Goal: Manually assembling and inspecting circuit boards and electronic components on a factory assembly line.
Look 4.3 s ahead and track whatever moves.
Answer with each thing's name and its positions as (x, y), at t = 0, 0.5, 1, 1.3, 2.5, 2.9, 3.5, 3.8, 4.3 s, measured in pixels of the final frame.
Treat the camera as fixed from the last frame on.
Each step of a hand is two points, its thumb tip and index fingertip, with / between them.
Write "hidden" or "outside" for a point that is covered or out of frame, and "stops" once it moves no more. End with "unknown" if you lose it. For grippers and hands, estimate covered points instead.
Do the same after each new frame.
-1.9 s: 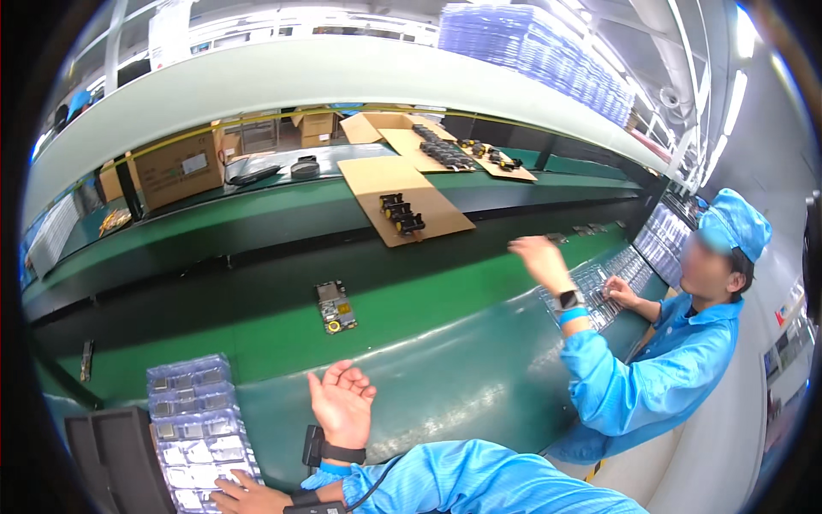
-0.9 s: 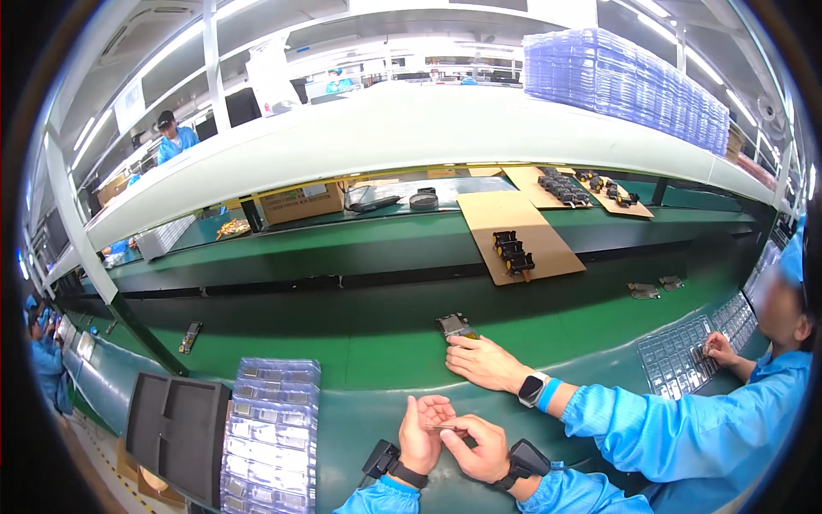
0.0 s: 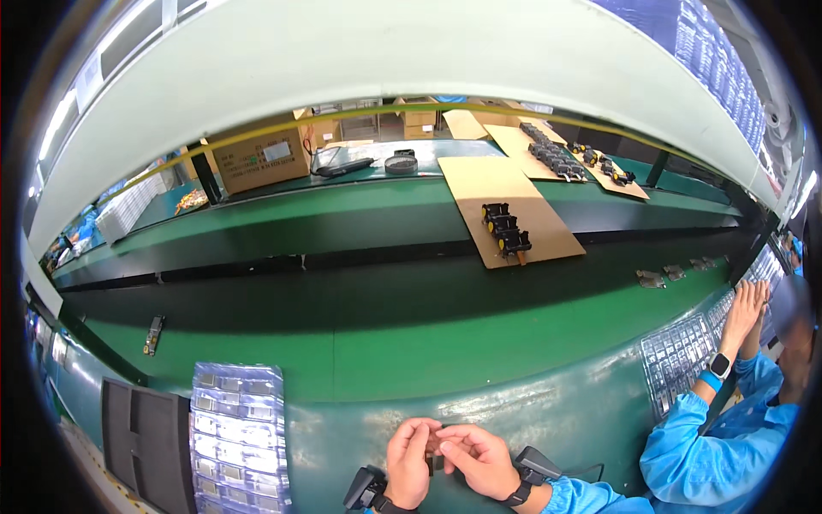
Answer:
small silver metal shield cover: (430, 460) (418, 460) (427, 456) (430, 451) (448, 436) (448, 437) hidden hidden hidden
left hand: (420, 427)/(435, 425) (390, 428)/(415, 421) (392, 435)/(424, 425) (386, 431)/(419, 423) (443, 426)/(447, 420) (441, 428)/(444, 421) (438, 428)/(442, 419) (436, 426)/(441, 420) (435, 434)/(440, 419)
right hand: (444, 448)/(439, 434) (427, 474)/(425, 460) (430, 467)/(428, 446) (434, 464)/(428, 444) (457, 443)/(452, 417) (450, 449)/(447, 420) stops

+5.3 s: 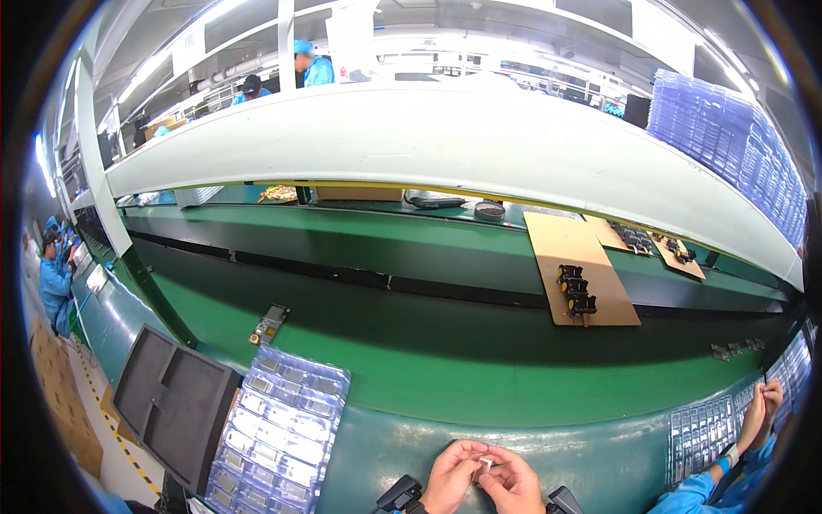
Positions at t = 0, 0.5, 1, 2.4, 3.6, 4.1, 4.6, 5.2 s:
black printer module with yellow gear and ribbon cable: (582, 306) (582, 306) (582, 306) (582, 306) (600, 303) (565, 338) (564, 349) (540, 369)
right hand: (483, 479)/(489, 450) (483, 480)/(488, 450) (483, 479)/(489, 450) (485, 478)/(489, 451) (604, 306)/(597, 311) (603, 351)/(554, 332) (612, 369)/(551, 340) (590, 384)/(522, 365)

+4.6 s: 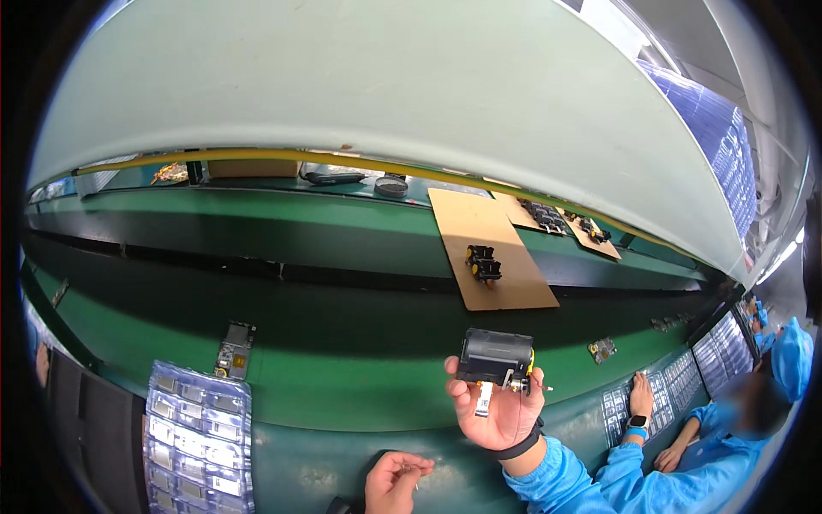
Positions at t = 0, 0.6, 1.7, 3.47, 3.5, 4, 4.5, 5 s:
black printer module with yellow gear and ribbon cable: (496, 359) (468, 384) (463, 390) (404, 422) (404, 423) (406, 414) (405, 415) (423, 368)
right hand: (548, 369)/(473, 340) (525, 387)/(442, 370) (521, 391)/(439, 373) (402, 454)/(435, 408) (402, 455)/(436, 409) (403, 451)/(440, 408) (401, 453)/(439, 405) (422, 386)/(451, 359)

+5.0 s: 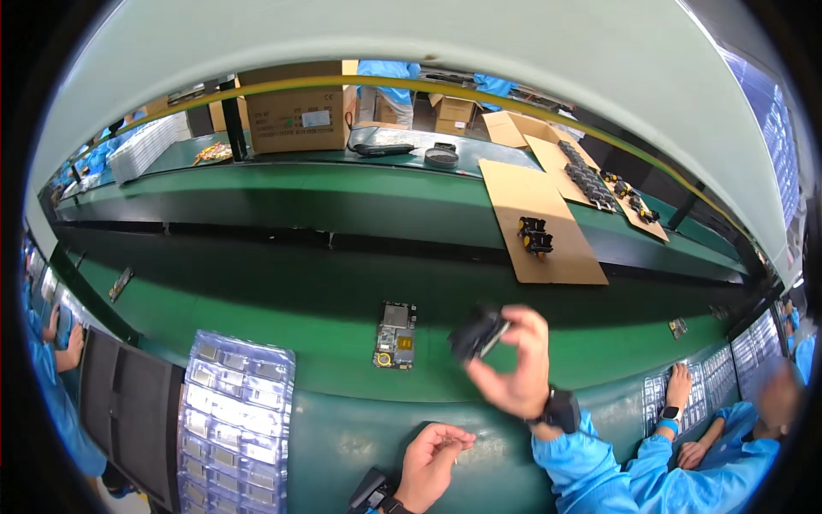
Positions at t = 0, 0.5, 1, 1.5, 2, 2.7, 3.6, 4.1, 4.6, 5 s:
small silver metal shield cover: hidden hidden hidden hidden (430, 419) (499, 356) (501, 356) (503, 359) (490, 419) (476, 467)
black printer module with yellow gear and ribbon cable: (479, 335) (551, 258) stops
circuit board with yellow ring: (396, 334) (396, 334) (396, 334) (396, 334) (396, 334) (455, 327) (439, 334) (426, 401) (469, 445) (431, 436)
left hand: (459, 443)/(466, 436) (461, 441)/(468, 436) (463, 440)/(468, 437) (459, 428)/(460, 423) (408, 404)/(426, 397) (455, 369)/(450, 346) (431, 344)/(417, 327) (388, 406)/(390, 393) (431, 435)/(442, 424) (376, 426)/(387, 416)
right hand: (476, 355)/(508, 328) (540, 263)/(568, 262) (536, 261)/(565, 261) (499, 328)/(504, 317) (445, 427)/(446, 412) (508, 363)/(505, 355) (505, 365)/(509, 348) (506, 371)/(510, 355) (509, 433)/(505, 424) (487, 446)/(490, 432)

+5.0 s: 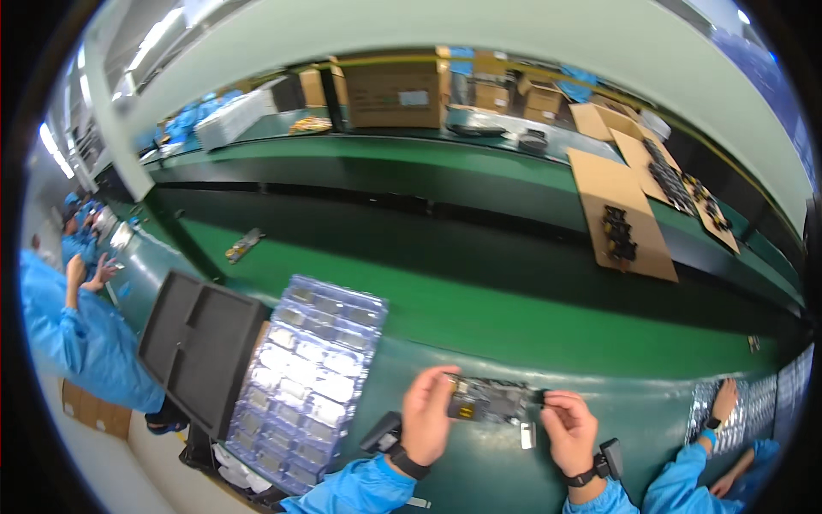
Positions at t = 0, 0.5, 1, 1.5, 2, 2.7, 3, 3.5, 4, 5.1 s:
small silver metal shield cover: (528, 436) (531, 433) (553, 412) (560, 414) (562, 412) (564, 401) (564, 408) (512, 446) (514, 446) (519, 449)
circuit board with yellow ring: (492, 401) (481, 391) (490, 402) (504, 414) (506, 420) (510, 425) (512, 424) (519, 439) stops
left hand: (447, 379)/(458, 371) (436, 377)/(448, 369) (441, 383)/(459, 378) (455, 394)/(475, 389) (471, 406)/(483, 397) (471, 411)/(481, 402) (476, 429)/(487, 405) (497, 449)/(507, 428) (502, 452)/(509, 432) (505, 450)/(508, 430)
right hand: (542, 416)/(548, 402) (525, 446)/(537, 420) (553, 420)/(567, 406) (557, 419)/(568, 408) (566, 418)/(574, 407) (569, 410)/(572, 399) (563, 423)/(571, 413) (521, 462)/(523, 453) stops

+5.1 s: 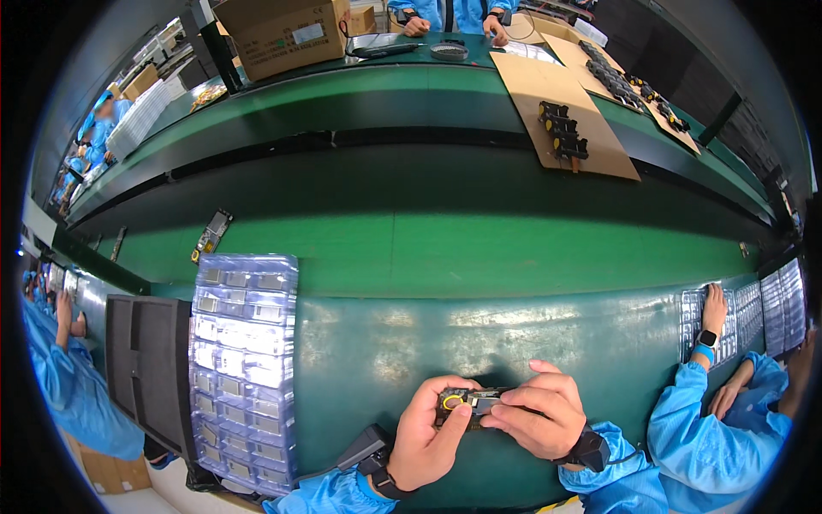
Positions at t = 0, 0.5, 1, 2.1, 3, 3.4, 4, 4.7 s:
left hand: (468, 408)/(468, 384) (466, 408)/(464, 385) (460, 404)/(457, 383) (463, 391)/(457, 374) (472, 386)/(468, 366) (465, 386)/(465, 376) stops
right hand: (490, 423)/(496, 411) (490, 422)/(495, 406) (494, 407)/(500, 385) (489, 400)/(492, 385) (489, 395)/(491, 376) (488, 393)/(486, 381) (493, 390)/(488, 377) (492, 389)/(486, 365)

